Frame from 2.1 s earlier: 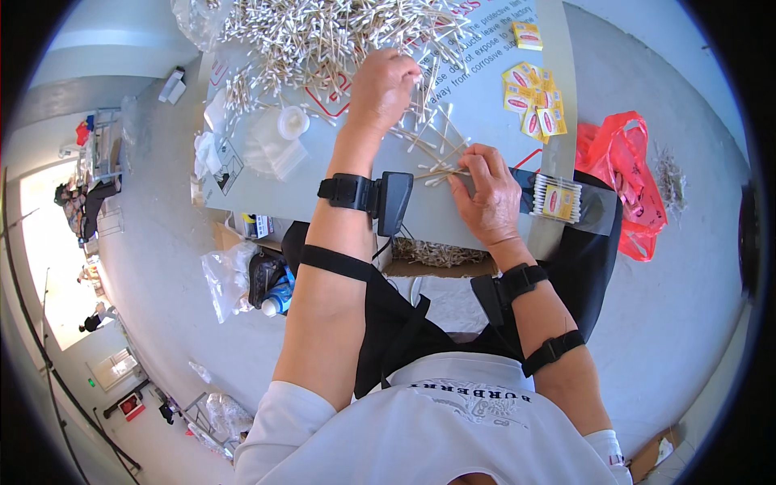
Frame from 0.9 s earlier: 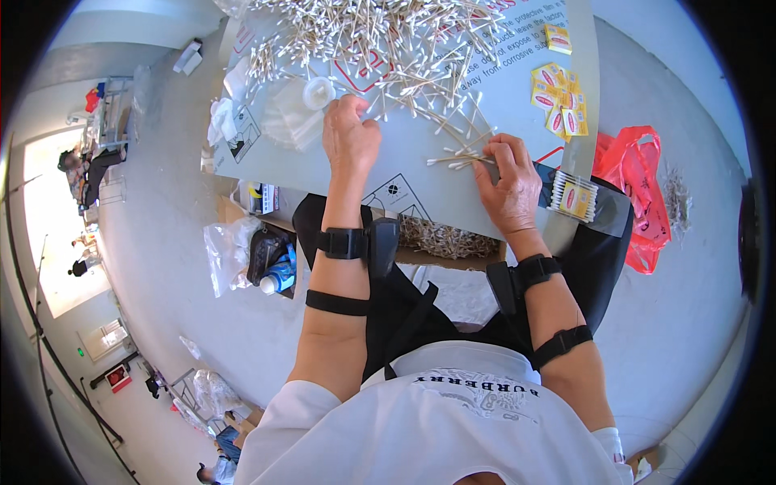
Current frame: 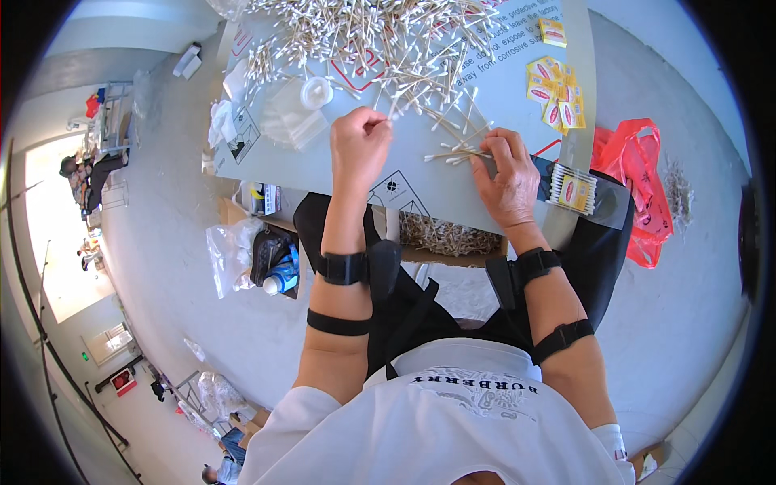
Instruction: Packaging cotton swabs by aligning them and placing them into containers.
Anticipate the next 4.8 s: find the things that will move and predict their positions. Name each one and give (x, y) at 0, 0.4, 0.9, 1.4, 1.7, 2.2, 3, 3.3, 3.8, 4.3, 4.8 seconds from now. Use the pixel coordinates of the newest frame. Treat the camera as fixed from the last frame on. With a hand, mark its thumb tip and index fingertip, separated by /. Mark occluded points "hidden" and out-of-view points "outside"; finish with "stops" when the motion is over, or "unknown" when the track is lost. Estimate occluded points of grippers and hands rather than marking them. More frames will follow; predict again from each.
left hand: (385, 122)/(386, 122) (435, 205)/(435, 197) (417, 113)/(420, 97) (373, 120)/(377, 103) (389, 109)/(394, 94) (439, 94)/(431, 78) (432, 97)/(423, 81) (443, 77)/(435, 60) (427, 136)/(428, 112) (462, 167)/(451, 135) (456, 177)/(448, 148)
right hand: (479, 162)/(489, 150) (479, 161)/(489, 149) (478, 163)/(487, 154) (478, 163)/(486, 153) (479, 164)/(487, 155) (480, 164)/(489, 156) (476, 161)/(483, 154) (476, 160)/(483, 153) (480, 155)/(485, 152) (486, 156)/(487, 147) (497, 156)/(497, 151)

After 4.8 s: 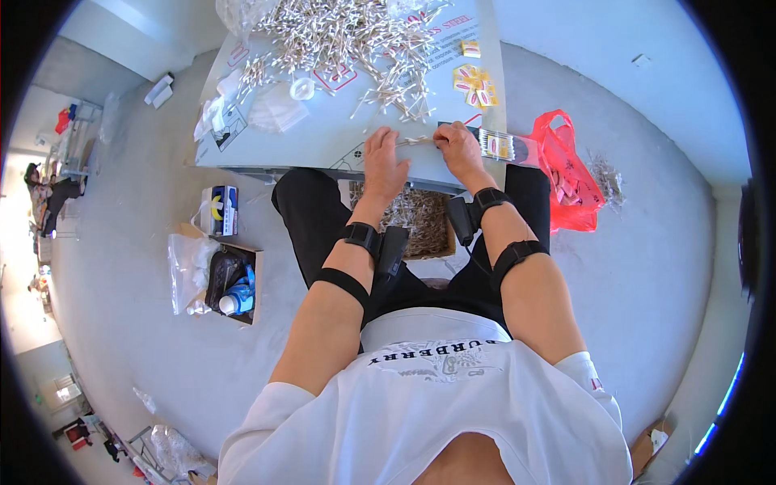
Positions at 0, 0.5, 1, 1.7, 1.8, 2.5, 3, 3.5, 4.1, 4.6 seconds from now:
bunch of cotton swabs: (416, 141) (415, 138) (421, 131) (426, 136) stops
left hand: (405, 160)/(398, 134) (388, 141)/(393, 132) (390, 156)/(393, 129) (432, 168)/(417, 131) (434, 168)/(416, 130) (410, 151)/(409, 127) (418, 154)/(418, 133) (409, 134)/(404, 122) (403, 141)/(404, 135) (399, 115)/(403, 105)
right hand: (435, 141)/(435, 138) (438, 150)/(436, 146) (436, 143)/(434, 142) (437, 147)/(438, 144) (439, 148)/(440, 142) (438, 153)/(440, 148) (430, 153)/(433, 135) (431, 155)/(435, 139) (433, 150)/(440, 136) (426, 117)/(435, 113)

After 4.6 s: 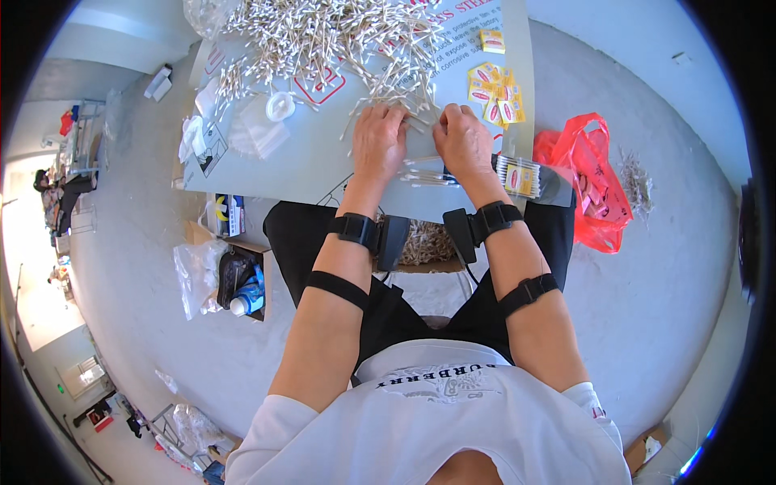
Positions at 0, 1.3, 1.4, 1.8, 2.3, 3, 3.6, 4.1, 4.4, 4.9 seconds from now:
bunch of cotton swabs: (428, 173) (428, 173) (435, 176) (433, 172) (434, 165) (435, 166) (442, 154) (439, 166) (444, 164) (451, 166)
left hand: (401, 126)/(406, 115) (422, 151)/(419, 142) (428, 161)/(424, 148) (435, 167)/(425, 139) (444, 164)/(421, 126) (439, 161)/(405, 122) (456, 160)/(421, 117) (409, 142)/(393, 115) (394, 136)/(397, 113) (413, 140)/(404, 111)
right hand: (435, 127)/(446, 122) (443, 127)/(452, 128) (441, 123)/(452, 124) (437, 134)/(443, 134) (431, 106)/(438, 109) (453, 140)/(457, 137) (474, 147)/(471, 135) (472, 155)/(469, 133) (491, 151)/(483, 130) (499, 145)/(489, 125)

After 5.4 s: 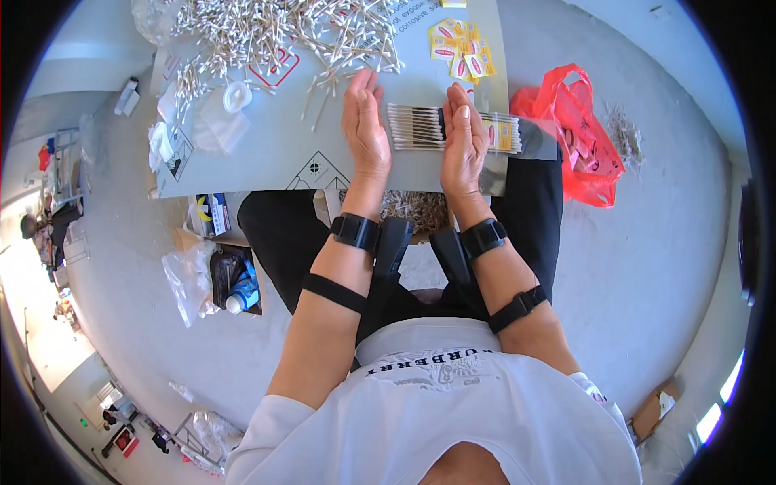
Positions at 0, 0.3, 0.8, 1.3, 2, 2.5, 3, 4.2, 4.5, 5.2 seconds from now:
left hand: (362, 88)/(365, 69) (384, 99)/(376, 76) (438, 163)/(417, 107) (439, 161)/(417, 107) (402, 111)/(382, 83) (411, 142)/(413, 140) (409, 143)/(409, 140) (413, 154)/(417, 149) (415, 167)/(420, 163) (422, 174)/(416, 176)
right hand: (466, 105)/(455, 86) (470, 103)/(459, 85) (445, 140)/(449, 136) (456, 110)/(458, 112) (470, 106)/(456, 87) (433, 189)/(436, 193) (420, 191)/(422, 193) (453, 155)/(442, 140) (456, 150)/(442, 154) (450, 154)/(440, 150)

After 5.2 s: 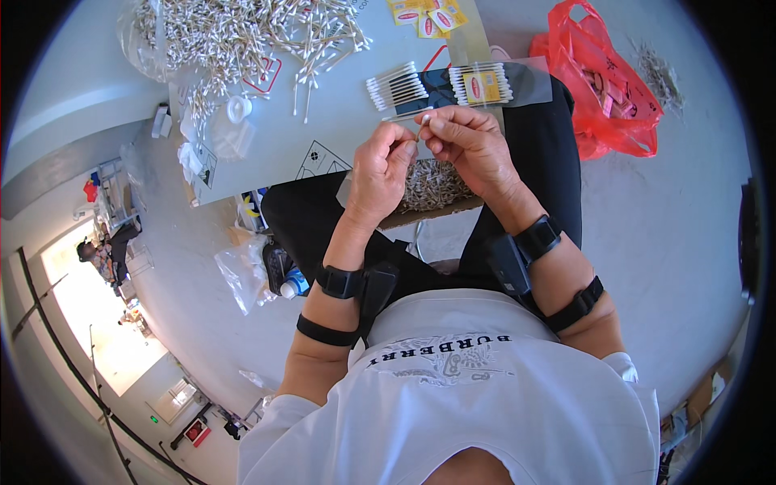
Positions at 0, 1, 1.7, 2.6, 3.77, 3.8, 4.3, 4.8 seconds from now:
left hand: (413, 143)/(407, 146) (422, 141)/(420, 145) (427, 140)/(422, 145) (391, 98)/(392, 74) (371, 102)/(368, 96) (376, 106)/(373, 101) (395, 118)/(392, 116) (379, 150)/(372, 145)
right hand: (434, 117)/(423, 115) (432, 117)/(419, 110) (425, 132)/(428, 125) (425, 145)/(432, 154) (431, 89)/(430, 82) (432, 98)/(433, 92) (426, 138)/(432, 138) (428, 132)/(432, 130)

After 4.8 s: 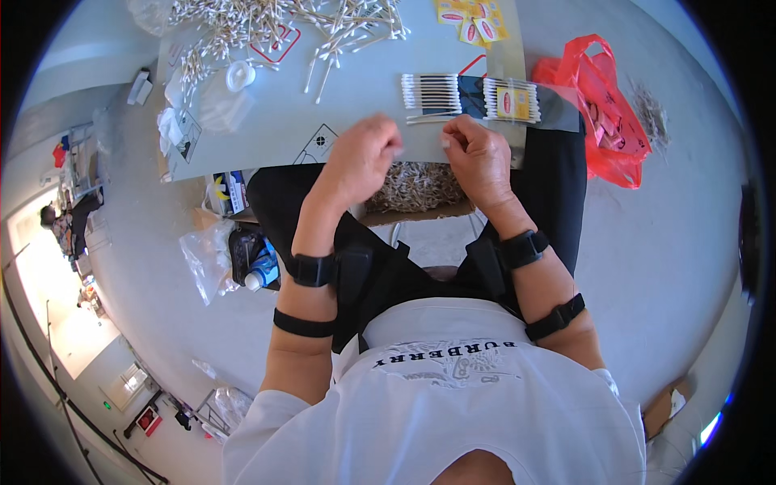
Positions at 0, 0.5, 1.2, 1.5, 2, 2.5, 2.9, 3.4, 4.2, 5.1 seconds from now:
bunch of cotton swabs: (430, 96) (430, 96) (430, 96) (430, 96) (442, 96) (448, 96) (449, 96) (474, 97) (485, 99) (488, 96)
single cotton swab: (309, 76) (313, 72) (436, 63) hidden hidden hidden hidden hidden hidden hidden
left hand: (393, 145)/(387, 140) (323, 96)/(316, 101) (411, 63)/(412, 62) (400, 62)/(400, 54) (406, 65)/(400, 44) (469, 128)/(443, 68) (466, 129)/(444, 75) (483, 129)/(465, 74) (494, 131)/(481, 76) (490, 107)/(463, 55)
right hand: (445, 136)/(450, 135) (448, 134)/(453, 135) (442, 140)/(446, 137) (450, 120)/(454, 111) (476, 69)/(467, 50) (476, 119)/(467, 73) (483, 106)/(488, 68) unknown

